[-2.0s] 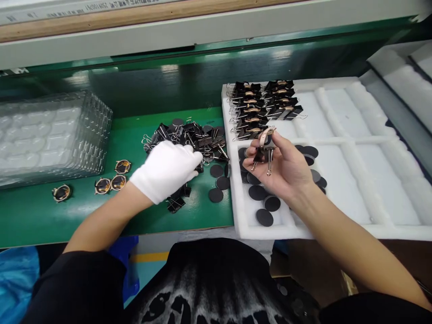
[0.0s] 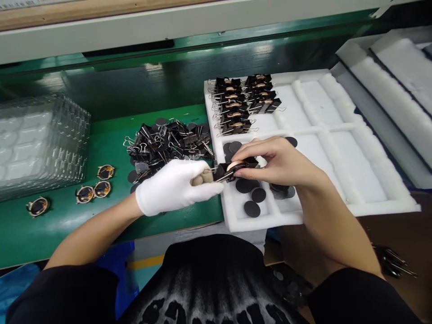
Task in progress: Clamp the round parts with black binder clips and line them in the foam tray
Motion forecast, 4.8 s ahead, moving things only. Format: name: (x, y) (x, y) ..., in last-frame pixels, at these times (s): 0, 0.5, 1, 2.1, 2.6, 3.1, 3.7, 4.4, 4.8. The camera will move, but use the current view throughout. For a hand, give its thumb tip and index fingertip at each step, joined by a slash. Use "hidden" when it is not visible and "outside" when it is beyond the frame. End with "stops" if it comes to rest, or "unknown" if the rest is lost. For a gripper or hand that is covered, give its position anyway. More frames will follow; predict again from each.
rose-gold watch case with black disc: (235, 167) (225, 157) (278, 102) (267, 114) stops
rose-gold watch case: (102, 189) (102, 189) (102, 189) hidden (93, 195) (97, 176) (90, 166) (214, 153) (215, 152)
black round pad: hidden hidden hidden (289, 139) (270, 151) (243, 169) (231, 169) (226, 152) (216, 152)
black binder clip: (249, 164) (240, 156) (289, 101) (276, 112) stops
black binder clip: (223, 172) (216, 160) (269, 107) (257, 116) stops
left hand: (220, 186)/(204, 187) (212, 162)/(206, 171) (205, 164)/(209, 157) (155, 141)/(159, 128) (110, 199)/(95, 181) (112, 186)/(106, 178) (101, 162)/(104, 164) (219, 137)/(220, 138) (221, 156)/(221, 141)
right hand: (234, 173)/(228, 170) (227, 168)/(218, 150) (277, 108)/(279, 102) (280, 136)/(281, 126) unknown

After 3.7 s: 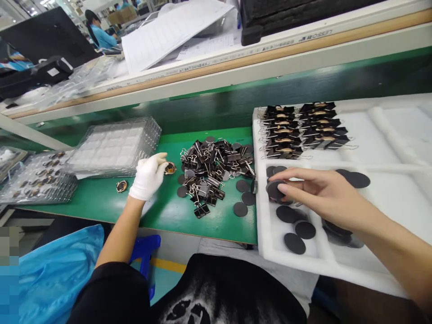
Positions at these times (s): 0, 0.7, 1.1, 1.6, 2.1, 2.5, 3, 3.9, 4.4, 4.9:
rose-gold watch case: (162, 164) (261, 171) (262, 170) (284, 171) (277, 184) (277, 197) (292, 175) (319, 161) (286, 179) (281, 192)
black round pad: (276, 189) (273, 173) (262, 171) (283, 171) (277, 186) (278, 199) (292, 175) (322, 162) (286, 179) (283, 194)
black binder clip: hidden hidden hidden hidden (273, 171) (266, 186) (271, 177) (312, 175) (278, 190) (288, 190)
black binder clip: hidden hidden hidden hidden hidden hidden hidden hidden (237, 153) (267, 181)
left hand: (167, 163)/(167, 164) (267, 158)/(267, 159) (266, 175)/(268, 162) (230, 184)/(221, 182) (263, 176)/(248, 176) (262, 202)/(235, 190) (258, 185)/(236, 187) (241, 164)/(232, 160) (242, 150)/(232, 157) (266, 198)/(231, 188)
right hand: (277, 187)/(269, 183) (285, 186)/(273, 183) (271, 185)/(270, 163) (282, 172)/(276, 171) (274, 190)/(268, 180) (273, 205)/(267, 201) (290, 175)/(283, 171) (317, 158)/(309, 161) (284, 176)/(274, 176) (276, 197)/(269, 193)

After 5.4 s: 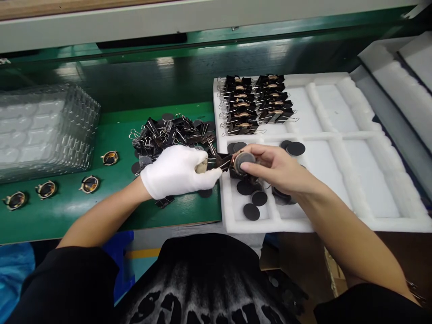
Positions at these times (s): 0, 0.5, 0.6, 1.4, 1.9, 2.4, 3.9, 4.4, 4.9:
rose-gold watch case: (244, 163) (247, 168) (248, 169) (241, 154) (240, 162) (297, 110) (280, 123) stops
rose-gold watch case: (110, 157) (110, 157) (110, 157) (110, 157) (110, 157) (110, 157) (108, 163) (116, 157) (137, 121)
black round pad: hidden hidden hidden hidden hidden hidden hidden (243, 132) (242, 143)
black binder clip: (252, 167) (261, 166) (261, 167) (253, 156) (253, 162) (309, 109) (291, 122) stops
black binder clip: (223, 162) (234, 171) (234, 173) (228, 157) (228, 163) (282, 115) (269, 124) stops
left hand: (220, 173)/(192, 173) (229, 182)/(203, 185) (229, 183)/(203, 185) (228, 163)/(217, 171) (231, 172)/(212, 180) (214, 154)/(214, 145) (112, 174)/(100, 161) (128, 156)/(119, 158) (157, 122)/(160, 127)
right hand: (237, 166)/(235, 166) (244, 179)/(241, 169) (243, 180)/(240, 170) (242, 168)/(236, 140) (233, 173)/(233, 166) (291, 117)/(291, 113) unknown

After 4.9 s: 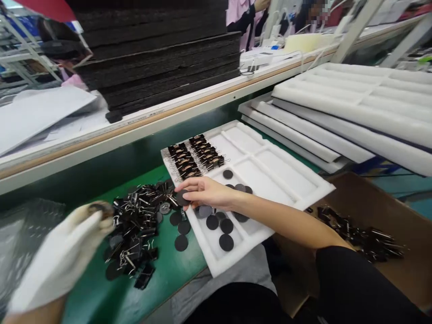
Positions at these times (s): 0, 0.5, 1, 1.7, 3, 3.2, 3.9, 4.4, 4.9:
rose-gold watch case: (100, 216) (162, 203) (167, 209) (180, 213) (184, 232) (182, 234) (184, 206) (193, 193) (184, 209)
black round pad: (182, 197) (184, 196) (170, 208) (183, 212) (184, 232) (185, 235) (188, 204) (199, 189) (189, 207)
black binder clip: hidden hidden hidden hidden (180, 225) (177, 219) (184, 211) (203, 199) (192, 217)
left hand: (116, 210)/(122, 210) (171, 201)/(171, 196) (177, 216)/(184, 192) (150, 202)/(138, 210) (189, 239)/(158, 244) (179, 226)/(154, 239) (183, 223)/(167, 241) (152, 202)/(142, 195) (142, 199)/(144, 200)
right hand: (181, 197)/(176, 191) (187, 194)/(181, 189) (190, 213)/(168, 218) (182, 210)/(185, 206) (187, 237)/(185, 238) (187, 232)/(185, 230) (186, 203)/(189, 198) (193, 184)/(195, 186) (186, 211)/(185, 204)

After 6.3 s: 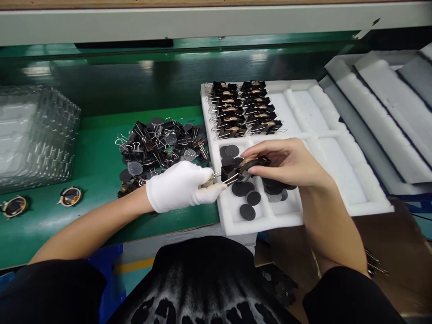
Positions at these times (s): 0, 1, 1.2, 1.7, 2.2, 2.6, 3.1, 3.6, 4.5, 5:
rose-gold watch case: (248, 165) (240, 152) (254, 143) (311, 87) (285, 85) (286, 84) (281, 80) stops
black binder clip: (261, 162) (245, 164) (256, 156) (309, 92) hidden hidden hidden hidden (289, 80) (289, 80)
black binder clip: (230, 173) (235, 144) (253, 131) (313, 81) (279, 88) (278, 88) (272, 84) stops
left hand: (222, 186)/(197, 189) (188, 148)/(178, 147) (187, 147)/(177, 150) (187, 147)/(177, 149) (185, 147)/(177, 151) (184, 147)/(179, 149) (186, 146)/(179, 148) (186, 145)/(179, 148) (29, 113)/(50, 111) (88, 199)/(71, 202)
right hand: (247, 171)/(243, 158) (240, 155)/(238, 143) (254, 142)/(260, 129) (315, 76)/(312, 76) (280, 74)/(282, 81) (287, 86)/(287, 80) (277, 81)/(279, 79) (274, 82)/(275, 78) unknown

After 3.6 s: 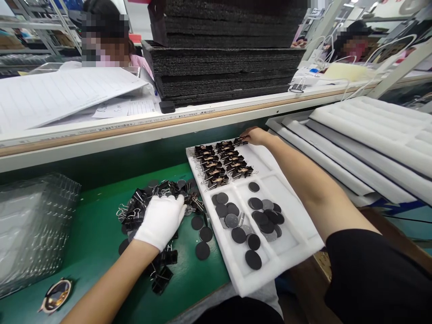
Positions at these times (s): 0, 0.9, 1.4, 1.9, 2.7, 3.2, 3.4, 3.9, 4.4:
rose-gold watch case: (57, 295) (57, 295) (61, 302) (142, 222) (205, 201) (214, 197) (214, 202) (219, 211) (222, 195)
black round pad: (254, 186) hidden hidden (232, 217) (205, 202) (214, 198) (214, 203) (220, 213) (222, 197)
left hand: (185, 204)/(178, 206) (70, 216)/(78, 206) (82, 291)/(60, 301) (137, 219)/(145, 216) (205, 207)/(202, 187) (185, 207)/(174, 207) (181, 193)/(172, 201) (206, 213)/(181, 228) (202, 211)/(182, 224)

